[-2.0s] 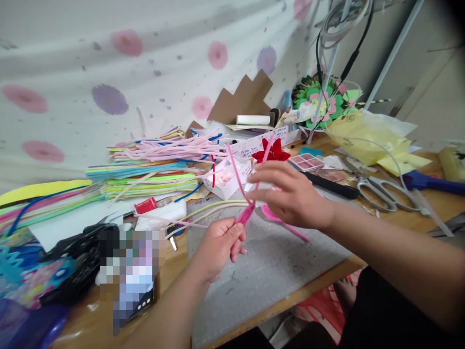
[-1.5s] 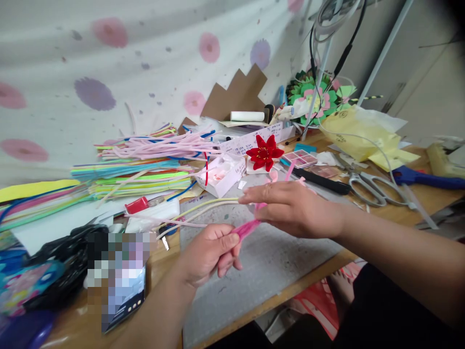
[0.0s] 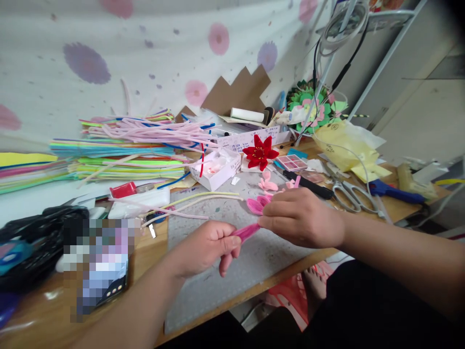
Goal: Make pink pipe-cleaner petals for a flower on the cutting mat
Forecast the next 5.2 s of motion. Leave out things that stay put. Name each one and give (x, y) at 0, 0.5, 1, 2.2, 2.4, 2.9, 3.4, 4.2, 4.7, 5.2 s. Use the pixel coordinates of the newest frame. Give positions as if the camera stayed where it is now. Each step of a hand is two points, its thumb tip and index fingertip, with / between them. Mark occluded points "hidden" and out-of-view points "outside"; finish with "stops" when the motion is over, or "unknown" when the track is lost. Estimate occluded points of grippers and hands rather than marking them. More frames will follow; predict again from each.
pink pipe-cleaner petal: (249, 231) (238, 258) (223, 275) (252, 247) (270, 268) (249, 263) (262, 240) (242, 238) (234, 219) (213, 216)
left hand: (242, 238)/(237, 257) (209, 258)/(245, 243) (235, 261)/(235, 264) (243, 252)/(242, 257) (246, 262)/(244, 268) (251, 261)/(244, 264) (247, 260)/(245, 269) (245, 239)/(240, 245) (234, 218)/(236, 227) (211, 204)/(213, 208)
right hand: (271, 227)/(266, 228) (259, 258)/(255, 250) (242, 266)/(242, 252) (257, 247)/(261, 256) (258, 259)/(259, 263) (259, 272)/(239, 264) (255, 256)/(259, 266) (249, 236)/(247, 244) (242, 218)/(241, 226) (229, 240)/(225, 250)

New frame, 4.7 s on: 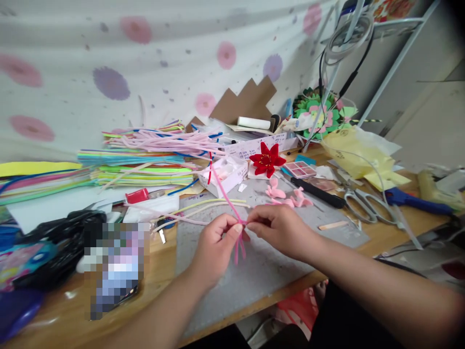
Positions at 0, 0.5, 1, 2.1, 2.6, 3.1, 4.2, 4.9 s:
pink pipe-cleaner petal: (241, 227) (221, 223) (243, 220) (238, 198) (237, 177) (206, 199) (204, 201) (203, 204)
left hand: (241, 226)/(244, 235) (219, 211)/(221, 215) (245, 231)/(246, 240) (143, 191)/(145, 196) (205, 234)/(202, 228) (213, 206)/(213, 225) (205, 203)/(207, 208) (206, 202)/(205, 209)
right hand: (250, 226)/(248, 234) (236, 248)/(233, 258) (244, 224)/(247, 237) (244, 202)/(248, 215) (237, 181)/(238, 190) (212, 207)/(210, 218) (210, 211)/(210, 223) (209, 211)/(211, 224)

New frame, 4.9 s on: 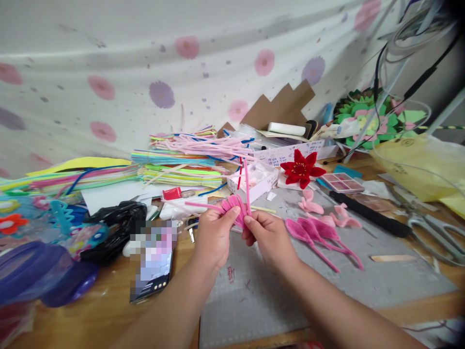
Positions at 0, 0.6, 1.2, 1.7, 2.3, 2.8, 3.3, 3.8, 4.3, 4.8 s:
pink pipe-cleaner petal: (238, 208) (237, 211) (248, 230) (251, 240) (249, 251) (250, 249) (250, 255) (248, 259) (248, 255) (259, 245)
left hand: (242, 207)/(241, 215) (244, 209)/(245, 211) (257, 225)/(255, 235) (261, 232)/(260, 236) (261, 235)/(257, 232) (267, 245)/(264, 249) (270, 251)/(265, 254) (270, 260)/(265, 263) (264, 238)/(270, 250) (268, 239)/(267, 250)
right hand: (244, 217)/(244, 231) (244, 222)/(249, 236) (254, 217)/(256, 221) (251, 222)/(257, 225) (240, 231)/(231, 231) (245, 223)/(250, 229) (263, 248)/(254, 240) (264, 252)/(264, 245) (268, 241)/(264, 241) (266, 238)/(263, 238)

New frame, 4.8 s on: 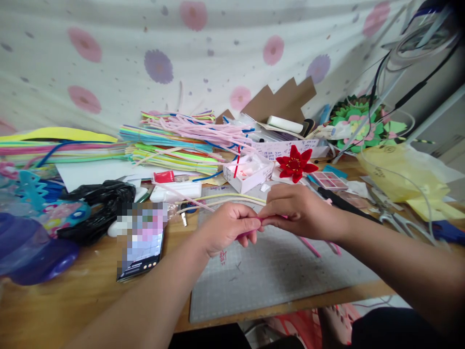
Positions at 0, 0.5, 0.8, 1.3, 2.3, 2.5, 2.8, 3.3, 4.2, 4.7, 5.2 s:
pink pipe-cleaner petal: (256, 228) (256, 219) (255, 216) (260, 240) (256, 230) (265, 245) (270, 247) (250, 228) (262, 216) (266, 225) (266, 224)
left hand: (265, 222)/(262, 233) (258, 220)/(256, 231) (259, 214)/(255, 226) (268, 237)/(266, 253) (266, 220)/(265, 233) (271, 238)/(269, 254) (273, 247)/(265, 259) (257, 212)/(258, 225) (260, 222)/(257, 231) (260, 229)/(255, 235) (261, 226)/(254, 236)
right hand: (264, 221)/(260, 222) (269, 211)/(269, 214) (269, 220)/(268, 225) (269, 241)/(270, 239) (267, 229)/(270, 233) (270, 240)/(271, 237) (273, 237)/(273, 238) (265, 216)/(266, 226) (280, 200)/(278, 193) (272, 227)/(271, 232) (268, 228)/(269, 227)

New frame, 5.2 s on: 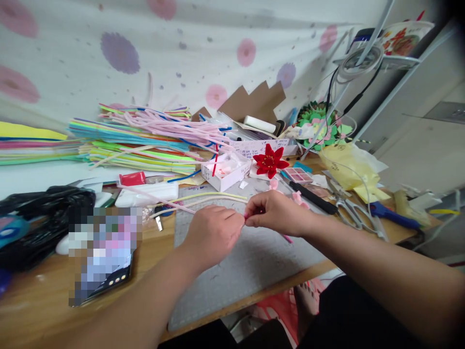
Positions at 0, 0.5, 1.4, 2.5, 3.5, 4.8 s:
pink pipe-cleaner petal: (244, 219) (245, 222) (244, 221) (236, 190) (220, 196) (229, 200)
left hand: (239, 222)/(233, 232) (241, 224)/(235, 236) (240, 223)/(236, 233) (218, 190)/(226, 203) (234, 203)/(231, 210) (227, 202)/(226, 211)
right hand: (246, 223)/(247, 222) (250, 223)/(249, 225) (250, 225)/(248, 227) (253, 205)/(252, 210) (230, 214)/(230, 227) (232, 198)/(234, 203)

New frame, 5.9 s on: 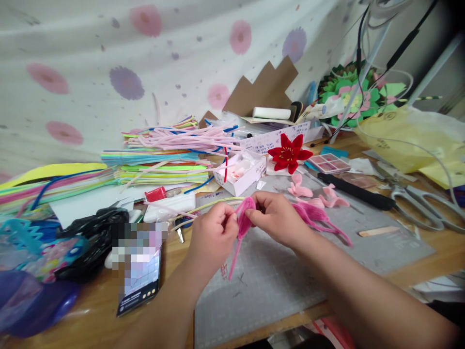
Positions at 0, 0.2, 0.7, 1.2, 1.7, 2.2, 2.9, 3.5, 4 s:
pink pipe-cleaner petal: (245, 216) (245, 216) (243, 215) (241, 219) (250, 211) (256, 205) (257, 202) (237, 215) (243, 220)
left hand: (233, 217)/(235, 224) (239, 217)/(240, 220) (236, 215)/(237, 221) (244, 216)/(243, 228) (255, 226)/(257, 235) (249, 221)/(245, 215) (242, 215)/(243, 214) (231, 216)/(241, 213) (233, 220)/(239, 219)
right hand: (248, 213)/(248, 217) (245, 212)/(246, 217) (243, 211)/(244, 217) (246, 203)/(244, 216) (251, 193)/(248, 203) (256, 188)/(255, 206) (245, 205)/(245, 210) (253, 219)/(236, 219) (251, 224)/(244, 223)

